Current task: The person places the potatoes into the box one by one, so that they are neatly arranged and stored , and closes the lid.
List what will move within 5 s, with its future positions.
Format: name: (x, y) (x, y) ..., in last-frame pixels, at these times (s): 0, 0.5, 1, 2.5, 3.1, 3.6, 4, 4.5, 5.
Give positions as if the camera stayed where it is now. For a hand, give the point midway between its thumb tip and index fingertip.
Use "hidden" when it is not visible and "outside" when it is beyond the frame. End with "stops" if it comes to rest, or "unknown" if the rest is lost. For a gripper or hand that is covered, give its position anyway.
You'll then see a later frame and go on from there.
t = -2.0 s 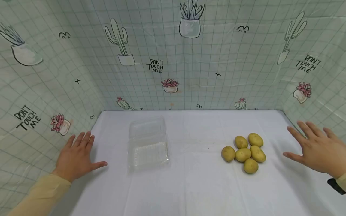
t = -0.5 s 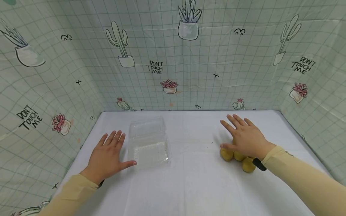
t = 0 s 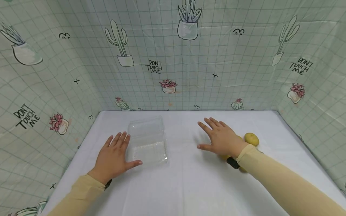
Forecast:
clear plastic clamshell box: (147, 143) (147, 143) (147, 143) (172, 145) (185, 146) (188, 147) (190, 147) stops
right hand: (199, 134) (170, 141) (164, 146) (190, 149) unknown

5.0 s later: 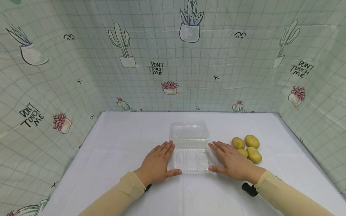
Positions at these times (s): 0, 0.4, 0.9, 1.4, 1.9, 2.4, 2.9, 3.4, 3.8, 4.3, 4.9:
yellow potato: (249, 164) (249, 164) (249, 164) (248, 167) (246, 166) (243, 167) (242, 168) (238, 157) (217, 149) (195, 152) (188, 157)
right hand: (210, 154) (224, 152) (238, 156) (244, 164) (243, 166) (238, 166) (238, 167) (234, 157) (214, 148) (192, 151) (185, 155)

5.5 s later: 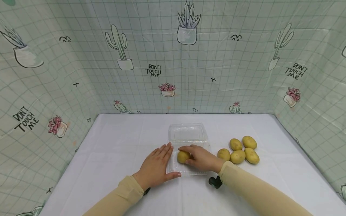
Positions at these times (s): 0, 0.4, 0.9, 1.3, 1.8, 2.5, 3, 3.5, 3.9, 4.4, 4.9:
right hand: (183, 154) (182, 154) (182, 154) (181, 153) (180, 153) (181, 153) (181, 153) (181, 153) (183, 153) (189, 151) (211, 147)

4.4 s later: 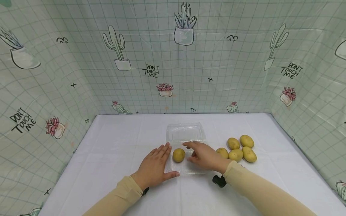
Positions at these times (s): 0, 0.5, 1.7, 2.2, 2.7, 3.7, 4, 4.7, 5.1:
right hand: (187, 151) (209, 146) (222, 152) (220, 155) (219, 156) (217, 154) (217, 153) (217, 151) (217, 150)

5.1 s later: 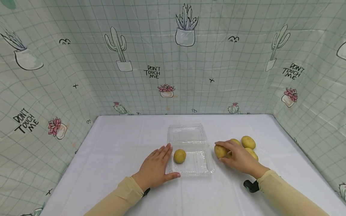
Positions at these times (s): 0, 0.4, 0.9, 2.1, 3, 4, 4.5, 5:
yellow potato: (221, 151) (219, 147) (203, 150) (191, 158) stops
right hand: (218, 151) (216, 147) (201, 150) (189, 159) (190, 157) stops

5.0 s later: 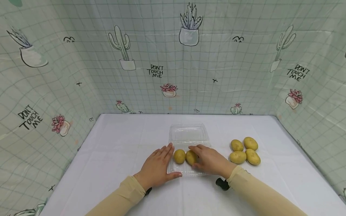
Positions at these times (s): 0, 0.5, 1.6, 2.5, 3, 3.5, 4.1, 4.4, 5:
right hand: (192, 156) (203, 151) (253, 154) (250, 154) (248, 154) (248, 155) (249, 155) (248, 155) (251, 154)

